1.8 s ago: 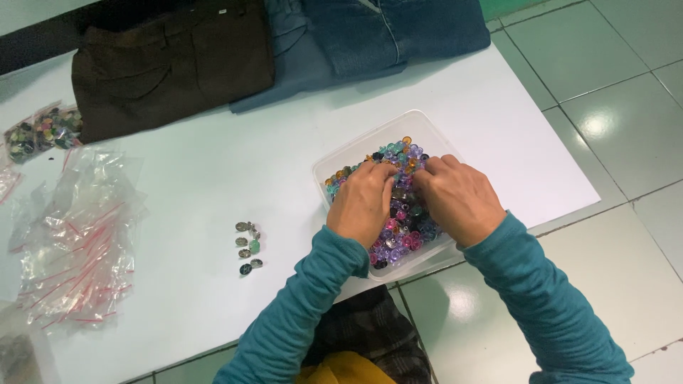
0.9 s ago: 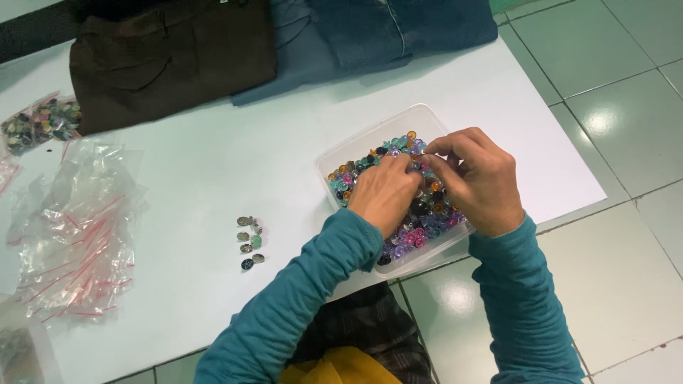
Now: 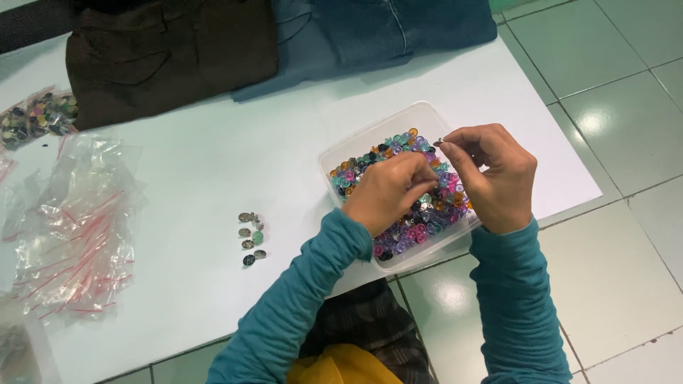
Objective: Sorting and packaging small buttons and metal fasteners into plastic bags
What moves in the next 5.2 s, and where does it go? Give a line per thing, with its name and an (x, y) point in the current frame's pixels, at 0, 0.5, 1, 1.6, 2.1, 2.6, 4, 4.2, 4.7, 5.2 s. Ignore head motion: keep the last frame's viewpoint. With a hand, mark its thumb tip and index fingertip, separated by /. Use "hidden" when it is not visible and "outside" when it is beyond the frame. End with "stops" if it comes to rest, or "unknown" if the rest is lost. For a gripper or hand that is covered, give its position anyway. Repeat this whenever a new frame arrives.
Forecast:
small clear zip bag with red seal: hidden hidden hidden hidden hidden hidden (200, 192) (195, 202) (185, 202) (207, 207)
small silver shank button: (439, 142) (426, 158) (266, 236) (262, 205) (262, 206) (261, 206) (261, 206) (261, 206) (261, 206) hidden
shiny round metal button: hidden (400, 195) (226, 208) (254, 203) (252, 205) (249, 207) (249, 207) (249, 207) (249, 207) hidden
left hand: (432, 183)/(430, 178) (404, 200)/(409, 180) (234, 218)/(222, 201) (246, 219)/(243, 198) (145, 244)/(141, 229) (43, 300)/(27, 281) (218, 201)/(196, 195) (223, 218)/(185, 168) (207, 212)/(182, 177) (226, 217)/(206, 184)
right hand: (448, 142)/(449, 141) (424, 168)/(429, 160) (260, 243)/(254, 240) (258, 205)/(257, 203) (172, 225)/(170, 219) (88, 266)/(73, 250) (205, 210)/(199, 208) (204, 216)/(203, 215) (227, 195)/(224, 185) (250, 211)/(246, 206)

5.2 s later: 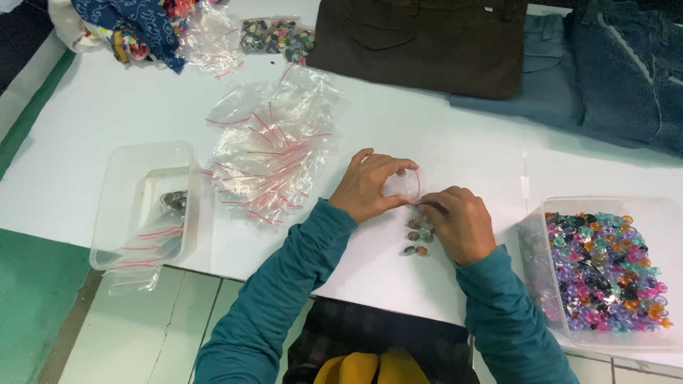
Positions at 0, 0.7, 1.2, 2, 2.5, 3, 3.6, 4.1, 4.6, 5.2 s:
small clear zip bag with red seal: (401, 186) (407, 192) (399, 170) (411, 192) (403, 177) (404, 189) (402, 178) (399, 178) (411, 194) (394, 172)
left hand: (412, 203)/(413, 166) (415, 208)/(419, 173) (414, 191)/(411, 149) (417, 209)/(426, 172) (415, 196)/(415, 155) (414, 206)/(418, 169) (412, 200)/(412, 161) (410, 198)/(411, 161) (420, 212)/(426, 175) (405, 190)/(406, 152)
right hand: (426, 207)/(424, 201) (429, 192)/(431, 182) (434, 217)/(432, 206) (443, 193)/(444, 183) (416, 224)/(411, 207) (440, 197)/(440, 188) (439, 205)/(440, 194) (433, 225)/(429, 216) (435, 210)/(435, 196) (417, 249)/(410, 240)

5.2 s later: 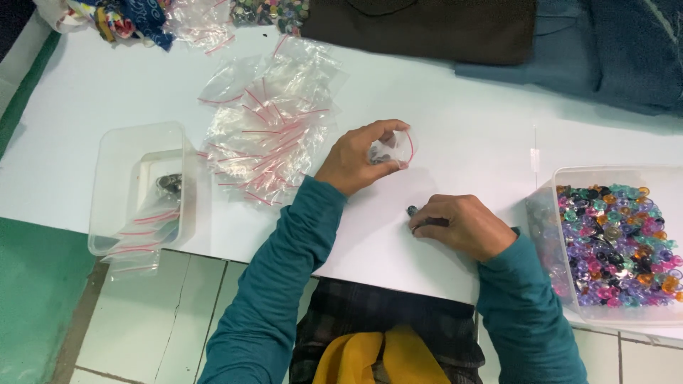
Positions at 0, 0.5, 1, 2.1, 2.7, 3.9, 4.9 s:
small clear zip bag with red seal: (392, 149) (413, 178) (394, 154) (420, 171) (424, 166) (424, 179) (138, 226)
left hand: (404, 168)/(404, 127) (421, 198)/(430, 160) (411, 175)/(411, 131) (410, 164)/(435, 150) (424, 189)/(421, 176) (425, 175)/(426, 168) (112, 202)/(112, 196)
right hand: (417, 229)/(410, 221) (437, 187)/(436, 173) (421, 212)/(416, 197) (434, 179)/(442, 153) (428, 181)/(438, 170) (428, 179)/(434, 166) (165, 187)/(162, 181)

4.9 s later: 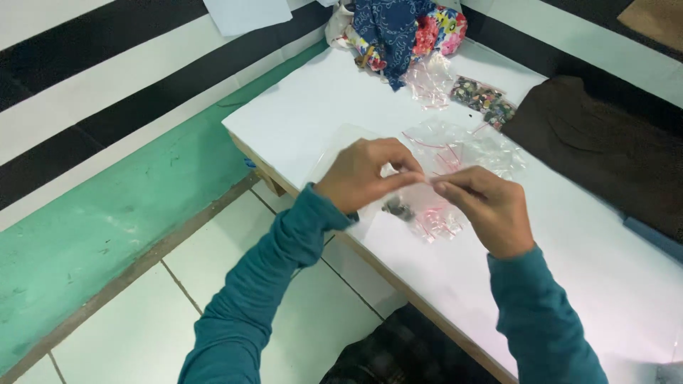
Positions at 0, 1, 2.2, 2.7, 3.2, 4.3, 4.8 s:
small clear zip bag with red seal: (408, 199) (358, 180) hidden hidden hidden hidden hidden
left hand: (421, 178)/(419, 174) (355, 190)/(356, 181) outside outside outside outside outside
right hand: (436, 185)/(436, 180) (423, 257)/(419, 246) outside outside outside outside outside

